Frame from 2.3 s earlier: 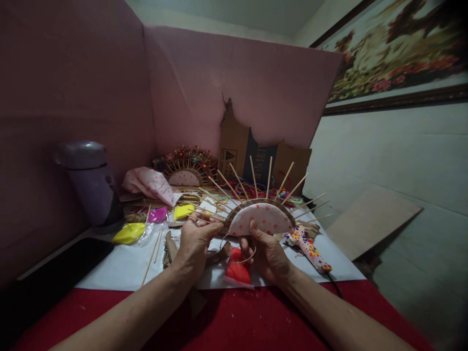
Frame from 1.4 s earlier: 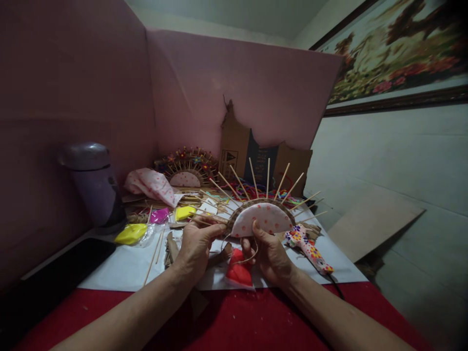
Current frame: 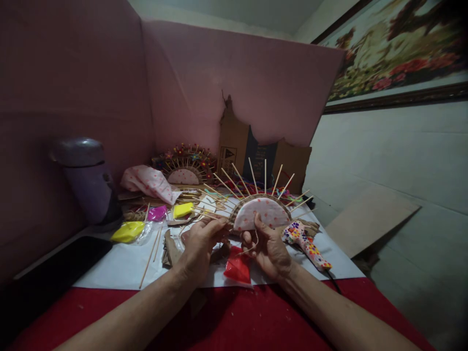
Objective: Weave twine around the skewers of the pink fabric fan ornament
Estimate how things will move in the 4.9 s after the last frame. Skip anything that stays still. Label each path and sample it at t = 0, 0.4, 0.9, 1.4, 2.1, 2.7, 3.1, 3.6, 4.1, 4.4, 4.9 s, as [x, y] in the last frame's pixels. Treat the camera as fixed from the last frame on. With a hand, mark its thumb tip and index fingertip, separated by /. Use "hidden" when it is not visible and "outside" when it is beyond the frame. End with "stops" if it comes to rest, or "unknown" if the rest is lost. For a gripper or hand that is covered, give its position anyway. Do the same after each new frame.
pink fabric fan ornament with skewers: [262, 212] [260, 213] [260, 214] [259, 212] [254, 210] [231, 197] [236, 198] [234, 196] [246, 207] [242, 202] [236, 197]
loose strand of jute twine: [247, 251] [246, 253] [244, 254] [244, 251] [239, 261] [245, 248] [247, 261] [229, 269] [238, 293] stops
left hand: [225, 223]/[227, 225] [228, 222]/[226, 225] [226, 224]/[221, 225] [227, 218]/[223, 218] [237, 221]/[236, 216] [215, 208]/[214, 205] [219, 211]/[219, 207] [223, 211]/[221, 209] [232, 220]/[231, 221] [226, 215]/[224, 216] [222, 212]/[221, 210]
right hand: [256, 214]/[249, 225] [252, 217]/[244, 226] [251, 218]/[243, 230] [253, 214]/[244, 227] [243, 227]/[241, 232] [245, 221]/[243, 223] [259, 209]/[245, 218] [264, 207]/[262, 221] [246, 225]/[241, 224] [283, 209]/[282, 212] [303, 207]/[291, 218]

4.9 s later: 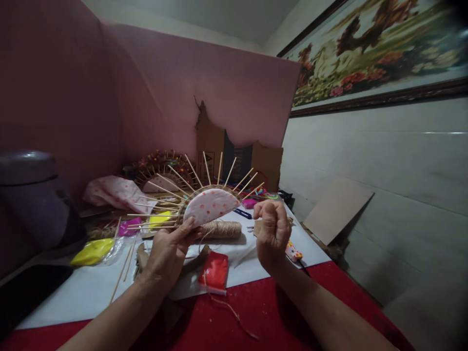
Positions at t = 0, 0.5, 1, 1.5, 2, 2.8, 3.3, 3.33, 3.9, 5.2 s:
pink fabric fan ornament with skewers: [211, 203] [207, 202] [213, 206] [211, 206] [210, 205] [228, 199] [230, 199] [230, 200] [230, 200] [227, 206]
left hand: [197, 219]/[196, 217] [191, 222]/[189, 218] [195, 224]/[191, 219] [196, 224]/[194, 220] [193, 223]/[192, 220] [197, 235]/[198, 236] [201, 228]/[204, 230] [202, 227]/[205, 229] [201, 225]/[197, 234] [192, 218]/[193, 222]
right hand: [269, 206]/[260, 217] [327, 178]/[317, 185] [281, 183]/[284, 186] [242, 206]/[241, 220] [225, 220]/[228, 226] [238, 211]/[242, 218] stops

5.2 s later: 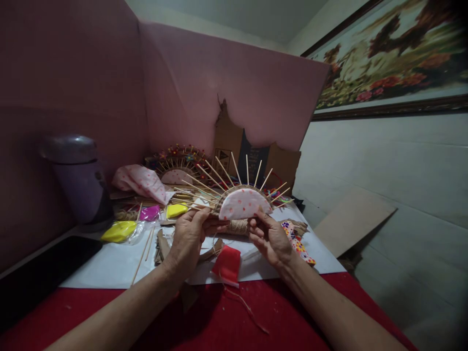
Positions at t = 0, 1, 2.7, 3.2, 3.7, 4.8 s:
pink fabric fan ornament with skewers: [245, 202] [260, 210] [271, 206] [271, 205] [268, 203] [227, 198]
left hand: [213, 209]/[212, 213] [224, 217]/[231, 224] unknown
right hand: [256, 208]/[258, 217] [250, 211]/[248, 227] [257, 206]/[252, 220] [258, 204]/[253, 221] [255, 205]/[251, 222] [243, 213]/[241, 222]

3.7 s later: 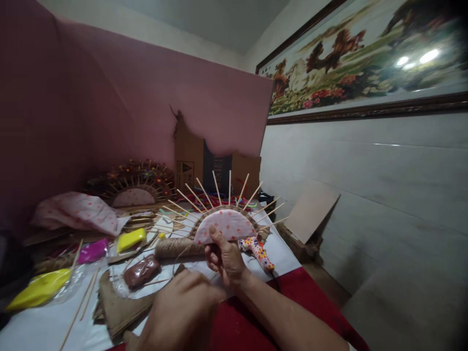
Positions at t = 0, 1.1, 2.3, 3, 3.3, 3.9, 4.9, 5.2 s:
pink fabric fan ornament with skewers: [224, 224] [182, 229] [174, 231] [172, 230] [165, 225] [172, 234] stops
right hand: [212, 228]/[211, 246] [200, 239]/[200, 248] [210, 242]/[201, 241] [218, 225]/[208, 239] [222, 224]/[210, 234] [215, 233]/[206, 244] [244, 222]/[229, 221] [218, 247]/[203, 246]

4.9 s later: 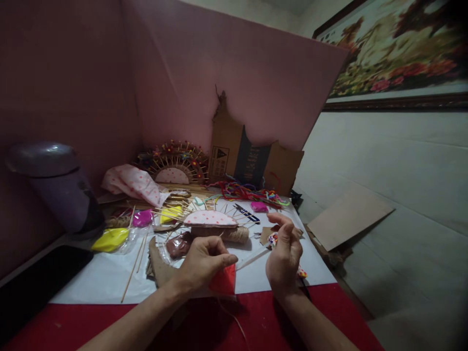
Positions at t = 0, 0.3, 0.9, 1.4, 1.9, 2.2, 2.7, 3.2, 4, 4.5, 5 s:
left hand: [238, 256]/[225, 263] [231, 256]/[235, 264] [233, 262]/[240, 266] [237, 262]/[238, 266] [231, 244]/[232, 248] [230, 242]/[233, 251] [240, 252]/[233, 265] [236, 248]/[237, 260] [238, 249]/[230, 262] [235, 247]/[232, 256] [239, 256]/[234, 264]
right hand: [289, 225]/[269, 219] [259, 245]/[242, 239] [256, 243]/[240, 238] [256, 243]/[240, 239] [248, 248]/[233, 244] [237, 247]/[233, 245] [234, 251]/[231, 256] [248, 238]/[246, 251] [243, 241]/[240, 254] [234, 253]/[237, 255] [238, 265]/[241, 271]

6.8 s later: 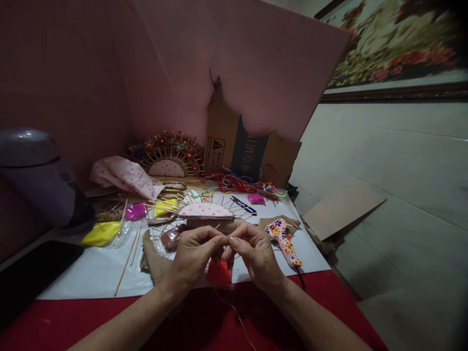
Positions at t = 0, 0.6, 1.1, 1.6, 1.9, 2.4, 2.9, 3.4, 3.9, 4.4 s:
pink fabric fan ornament with skewers: [205, 210] [205, 210] [205, 210] [205, 210] [205, 210] [205, 210] [205, 209] [204, 206] [204, 191] [192, 185]
loose strand of jute twine: [219, 295] [233, 308] [235, 344] [235, 344] [235, 344] [235, 344] [235, 344] [222, 292] [221, 288] [225, 290]
left hand: [228, 235]/[226, 246] [229, 244]/[235, 253] [243, 291]/[246, 261] [237, 295]/[243, 264] [240, 291]/[243, 265] [210, 219]/[207, 235] [194, 208]/[196, 220] [191, 212]/[193, 214] [184, 202]/[186, 206] [174, 199]/[175, 198]
right hand: [232, 239]/[232, 242] [240, 219]/[235, 230] [290, 180]/[283, 191] [282, 239]/[284, 234] [282, 236]/[284, 231] unknown

